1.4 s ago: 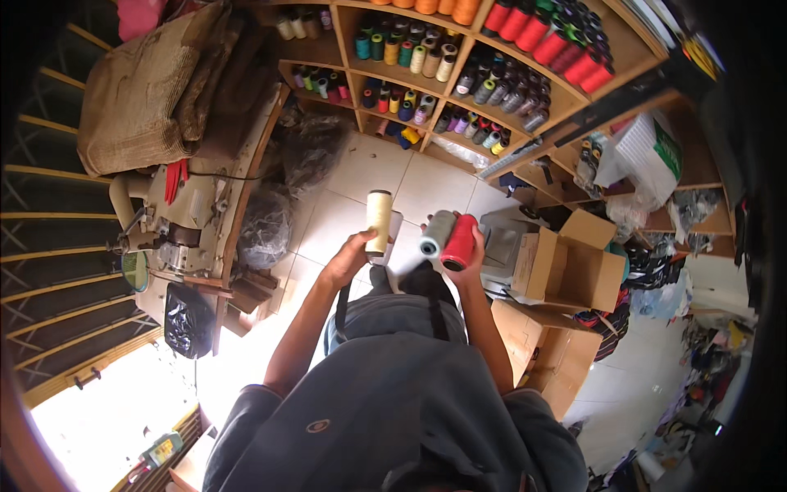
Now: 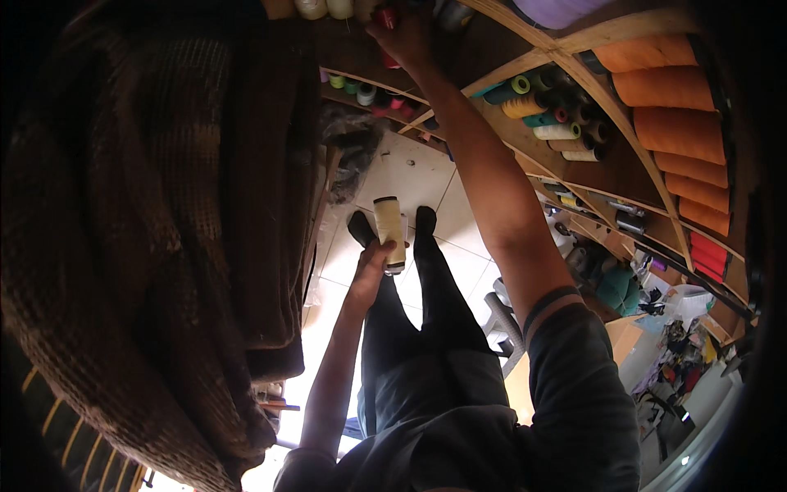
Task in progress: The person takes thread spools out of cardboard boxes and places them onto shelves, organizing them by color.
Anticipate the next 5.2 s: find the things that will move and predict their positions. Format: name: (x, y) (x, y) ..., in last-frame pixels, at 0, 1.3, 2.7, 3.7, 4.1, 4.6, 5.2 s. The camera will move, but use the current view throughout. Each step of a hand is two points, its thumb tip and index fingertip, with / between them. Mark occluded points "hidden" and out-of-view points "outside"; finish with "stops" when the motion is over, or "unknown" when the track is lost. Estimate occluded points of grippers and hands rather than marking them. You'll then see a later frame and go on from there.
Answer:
cream thread spool: (390, 231) (387, 227) (391, 223) (388, 232) (381, 230) (382, 233) (378, 213)
grey-blue thread spool: hidden (401, 12) (397, 12) (385, 38) (401, 25) (404, 15) (404, 15)
red thread spool: (389, 31) (391, 62) hidden (431, 29) stops
left hand: (390, 244)/(402, 243) (385, 241)/(396, 241) (388, 236)/(401, 237) (386, 242)/(397, 244) (380, 243)/(394, 244) (377, 245)/(390, 245) (378, 228)/(393, 227)
right hand: (366, 29)/(385, 2) (370, 54)/(390, 25) (397, 9)/outside (369, 58)/(401, 45) (382, 55)/(410, 53) (398, 41)/(411, 47) (407, 48)/(412, 50)

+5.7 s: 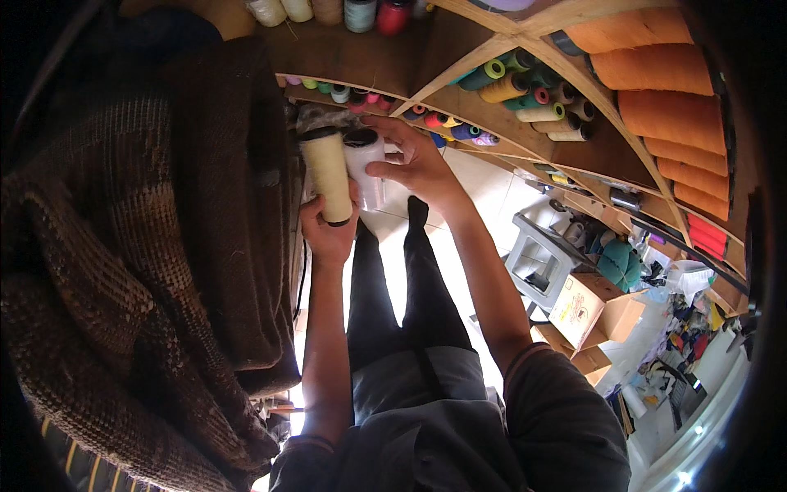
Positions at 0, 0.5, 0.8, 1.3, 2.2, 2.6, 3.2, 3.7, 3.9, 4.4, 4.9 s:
cream thread spool: (327, 175) (320, 177) (325, 185) (340, 196) (355, 201) (348, 144) (294, 26) (265, 23) (265, 23) (265, 23) hidden
white thread spool: (365, 167) (370, 123) (375, 103) (407, 30) (424, 28) (420, 30) (420, 30) (420, 30) (420, 30) hidden hidden
left hand: (314, 197)/(346, 181) (314, 195)/(339, 156) (318, 201)/(347, 175) (337, 212)/(364, 197) (350, 211)/(376, 202) (335, 149)/(358, 159) (338, 212)/(359, 205) (348, 225)/(365, 218) (359, 232)/(370, 224) (455, 268)/(449, 277) (577, 355)/(565, 360)
right hand: (369, 169)/(368, 120) (404, 136)/(381, 118) (357, 131)/(371, 88) (385, 36)/(427, 33) (364, 64)/(392, 43) (369, 148)/(344, 125) (281, 44)/(301, 22) (286, 52)/(299, 37) (352, 124)/(359, 108) (535, 303)/(541, 292) (530, 405)/(531, 402)

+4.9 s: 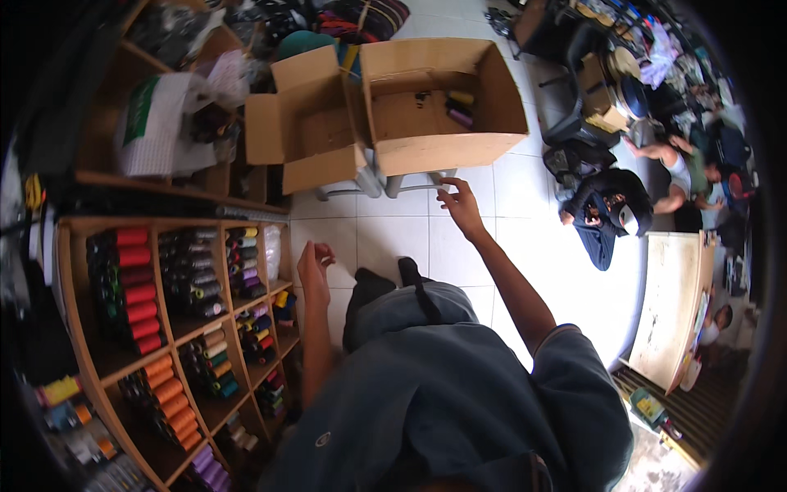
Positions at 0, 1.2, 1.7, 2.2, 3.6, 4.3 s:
yellow thread cone: (461, 97) (461, 97) (461, 97) (461, 97) (407, 126) (342, 235)
black thread spool: (459, 107) (459, 107) (459, 107) (448, 109) (422, 77) (333, 188)
purple thread spool: (460, 118) (460, 118) (460, 118) (460, 118) (446, 107) (362, 164)
left hand: (307, 245)/(321, 253) (390, 117)/(396, 125) (423, 123)/(426, 128) (429, 130)/(432, 135) (404, 105)/(404, 111) (333, 228)/(315, 211)
right hand: (439, 193)/(440, 183) (457, 112)/(458, 105) (453, 125)/(456, 112) (445, 127)/(448, 111) (444, 97)/(418, 103) (346, 169)/(344, 195)

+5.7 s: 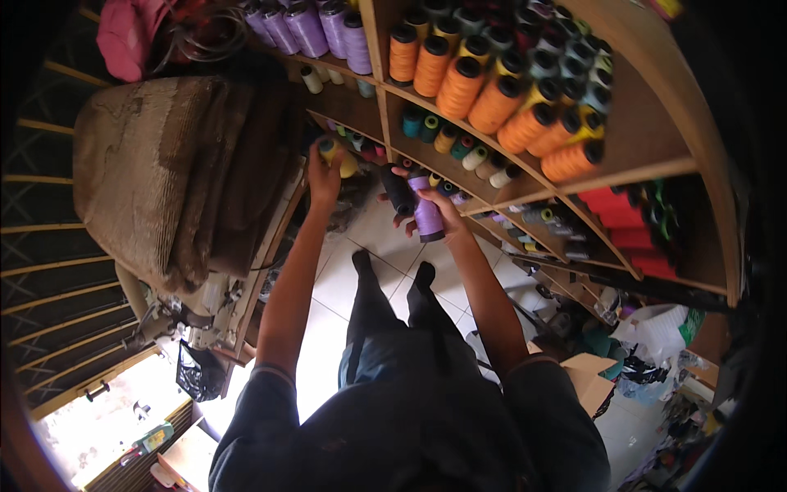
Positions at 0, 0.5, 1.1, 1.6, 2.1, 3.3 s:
yellow thread cone: (338, 156) (320, 80) (330, 85) stops
black thread spool: (396, 189) (353, 136) (345, 92) (345, 89) hidden hidden
purple thread spool: (425, 207) (369, 142) (355, 104) (355, 106) (362, 98) (361, 97)
left hand: (341, 150)/(327, 137) (335, 82)/(319, 70) (334, 98)/(339, 94) (340, 101)/(341, 93) (346, 106)/(348, 98) (366, 215)/(364, 215)
right hand: (424, 189)/(397, 171) (367, 127)/(362, 135) (355, 85)/(349, 89) (344, 96)/(356, 92) (355, 95)/(368, 89) (385, 215)/(390, 202)

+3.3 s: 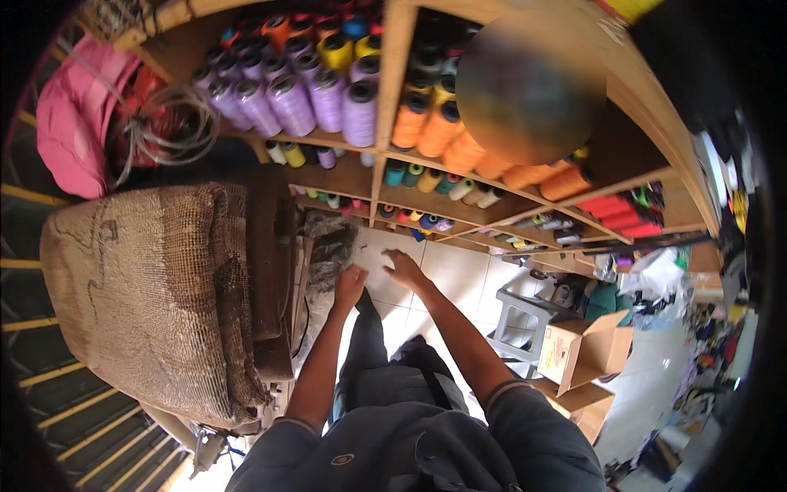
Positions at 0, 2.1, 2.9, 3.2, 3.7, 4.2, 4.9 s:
left hand: (367, 273)/(364, 274) (670, 470)/(687, 438) outside/(647, 489) outside outside outside (595, 471)/(589, 471)
right hand: (386, 268)/(385, 253) (541, 440)/(548, 433) (526, 472)/(531, 466) (525, 485)/(530, 480) outside outside outside/(550, 491)

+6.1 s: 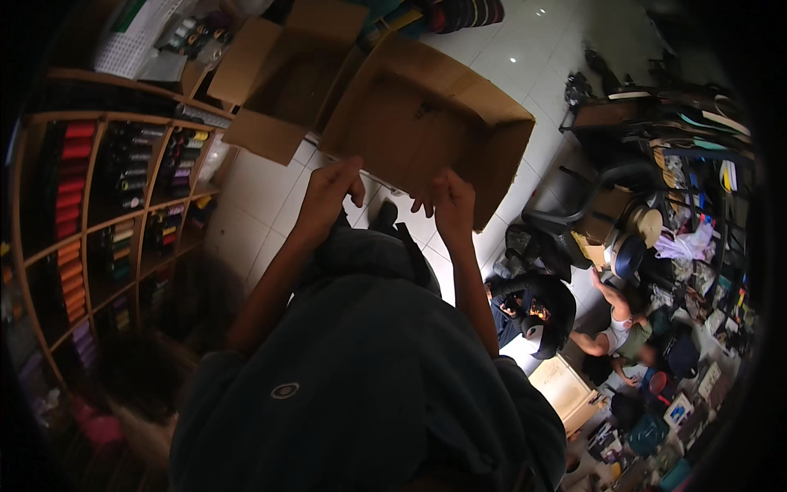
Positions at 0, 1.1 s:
left hand: (356, 161)/(356, 193) (282, 241)/(294, 262)
right hand: (434, 177)/(426, 189) (371, 218)/(367, 226)

